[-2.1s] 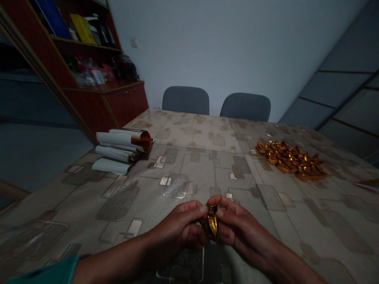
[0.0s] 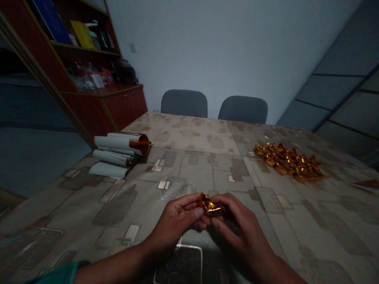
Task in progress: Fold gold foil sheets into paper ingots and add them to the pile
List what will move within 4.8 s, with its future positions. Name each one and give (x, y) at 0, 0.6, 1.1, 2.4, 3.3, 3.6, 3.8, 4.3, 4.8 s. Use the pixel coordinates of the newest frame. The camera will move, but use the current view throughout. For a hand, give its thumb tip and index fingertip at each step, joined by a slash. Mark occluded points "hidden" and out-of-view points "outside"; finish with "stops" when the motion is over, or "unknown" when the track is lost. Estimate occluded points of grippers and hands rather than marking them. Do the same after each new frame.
gold foil paper ingot: (211, 207) (211, 205) (211, 217) (207, 226) (206, 230) (206, 229) (209, 227) stops
left hand: (206, 209)/(209, 199) (205, 207)/(210, 197) (206, 212)/(217, 206) (206, 221)/(207, 209) (211, 230)/(207, 217) (211, 225)/(208, 216) (206, 219)/(208, 210) (208, 223)/(210, 214) (208, 222)/(208, 212)
right hand: (211, 219)/(208, 207) (212, 222)/(209, 205) (221, 209)/(215, 213) (215, 220)/(216, 217) (212, 224)/(215, 219) (213, 223)/(214, 218) (215, 223)/(216, 216) (218, 224)/(220, 221) (216, 224)/(221, 221)

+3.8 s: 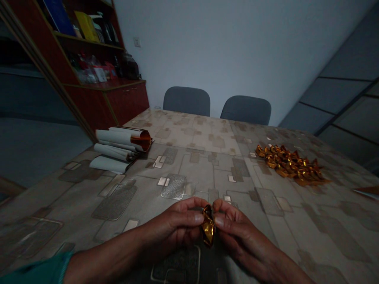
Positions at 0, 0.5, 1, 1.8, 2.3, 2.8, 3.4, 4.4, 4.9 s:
gold foil paper ingot: (208, 226) (209, 226) (209, 227) (212, 229) (210, 220) (206, 217) (205, 217) (209, 203) (209, 204)
left hand: (206, 218)/(208, 208) (207, 222)/(209, 212) (208, 221)/(207, 211) (207, 231)/(211, 213) (207, 222)/(207, 204) (205, 214)/(203, 200) (204, 212)/(205, 205) (206, 210)/(208, 203) (204, 210)/(211, 203)
right hand: (215, 222)/(216, 216) (217, 223)/(220, 220) (216, 223)/(221, 221) (218, 221)/(220, 217) (214, 217)/(217, 220) (215, 211)/(212, 218) (212, 219)/(212, 217) (215, 208)/(212, 202) (212, 209)/(212, 204)

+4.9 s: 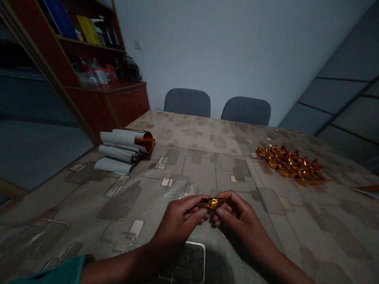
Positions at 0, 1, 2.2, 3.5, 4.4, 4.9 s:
gold foil paper ingot: (213, 204) (214, 215) (212, 229) (215, 223) (210, 227) (213, 220)
left hand: (209, 210)/(214, 203) (210, 218)/(210, 211) (216, 229)/(206, 222) (210, 224)/(207, 216) (214, 226)/(205, 217) (209, 209)/(204, 213)
right hand: (216, 209)/(215, 204) (220, 209)/(210, 200) (210, 224)/(207, 220) (215, 214)/(213, 211) (211, 223)/(209, 218) (214, 212)/(210, 210)

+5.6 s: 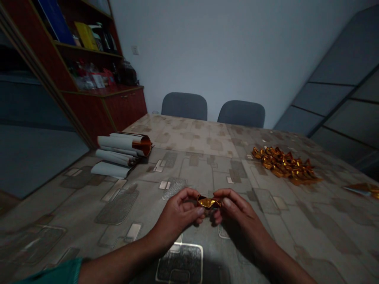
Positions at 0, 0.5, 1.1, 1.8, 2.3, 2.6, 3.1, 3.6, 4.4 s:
gold foil paper ingot: (209, 203) (212, 207) (209, 207) (207, 207) (206, 207) (209, 210) (210, 212) (211, 216) (216, 213)
left hand: (206, 209)/(199, 201) (208, 214)/(206, 205) (209, 213)/(204, 206) (210, 211)/(203, 203) (209, 213)/(204, 205) (209, 216)/(206, 207) (207, 216)/(207, 208) (209, 223)/(212, 215) (212, 216)/(207, 208)
right hand: (222, 198)/(214, 198) (212, 213)/(214, 210) (209, 214)/(209, 216) (213, 216)/(208, 215) (210, 219)/(204, 216) (208, 228)/(204, 222) (214, 232)/(212, 219) (211, 238)/(211, 229) (213, 219)/(212, 217)

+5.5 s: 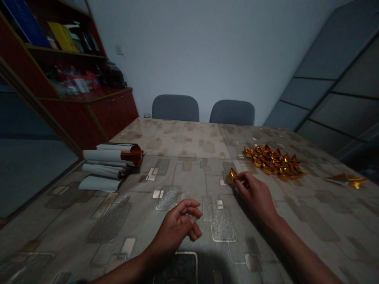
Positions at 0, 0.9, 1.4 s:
gold foil paper ingot: (233, 177) (248, 160) (249, 159)
left hand: (199, 216)/(198, 207) (198, 219)/(198, 216) (200, 218)/(199, 217)
right hand: (237, 182)/(237, 181) (248, 164)/(252, 164) (250, 160)/(253, 160)

